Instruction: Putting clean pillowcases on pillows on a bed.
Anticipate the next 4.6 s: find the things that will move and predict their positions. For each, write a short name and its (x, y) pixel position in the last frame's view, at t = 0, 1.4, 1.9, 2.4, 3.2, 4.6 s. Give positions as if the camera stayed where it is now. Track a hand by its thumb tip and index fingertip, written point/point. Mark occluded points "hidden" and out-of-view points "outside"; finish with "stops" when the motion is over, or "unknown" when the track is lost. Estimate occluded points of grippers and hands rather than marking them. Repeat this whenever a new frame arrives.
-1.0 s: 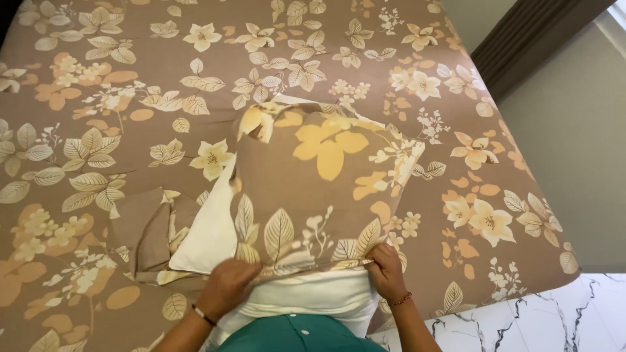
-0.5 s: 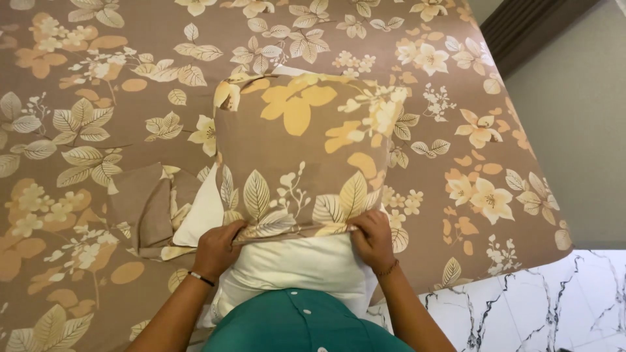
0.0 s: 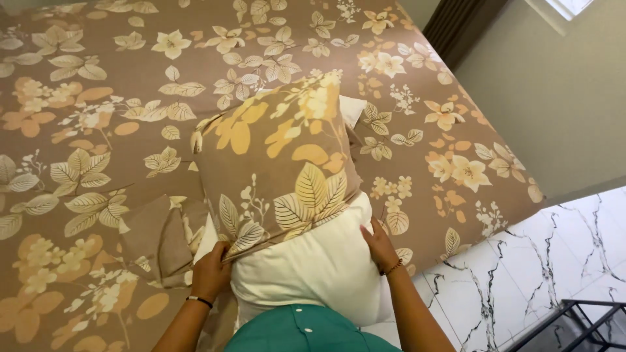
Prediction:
white pillow: (308, 262) (230, 268) (206, 275) (208, 275) (230, 264) (296, 249)
brown floral pillowcase: (279, 166) (150, 204) (122, 209) (123, 212) (64, 184) (318, 153)
left hand: (229, 258)/(228, 246) (190, 261)/(195, 250) (166, 261)/(167, 250) (162, 270)/(164, 256) (96, 226)/(105, 218) (282, 269)/(271, 237)
right hand: (363, 226)/(366, 215) (177, 262)/(181, 238) (189, 218)/(183, 216) (192, 218)/(188, 216) (309, 215)/(311, 217) (361, 123)/(367, 121)

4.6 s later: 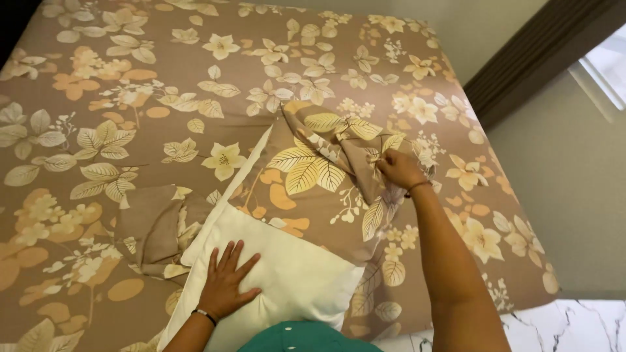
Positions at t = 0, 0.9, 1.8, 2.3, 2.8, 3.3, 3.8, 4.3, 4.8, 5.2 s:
white pillow: (279, 272) (280, 271) (287, 274) (271, 253) (263, 280) (277, 265) (291, 269) (297, 270) (298, 262) (299, 259)
brown floral pillowcase: (328, 181) (334, 175) (336, 183) (331, 167) (318, 187) (307, 170) (316, 172) (315, 179) (316, 168) (312, 173)
left hand: (259, 288)/(257, 253) (302, 256)/(311, 236) (287, 242)/(279, 237) (246, 193)/(255, 181) (228, 246)/(233, 239) (229, 229)/(230, 221) (278, 234)/(282, 227) (280, 247)/(285, 239) (321, 225)/(320, 197) (330, 218)/(327, 189)
right hand: (377, 162)/(383, 162) (328, 235)/(329, 233) (339, 278)/(340, 272) (315, 239)/(315, 224) (316, 284)/(310, 276) (340, 267)/(355, 245) (347, 248)/(342, 244) (341, 174)/(356, 151) (337, 152)/(345, 136) (339, 148)/(340, 146)

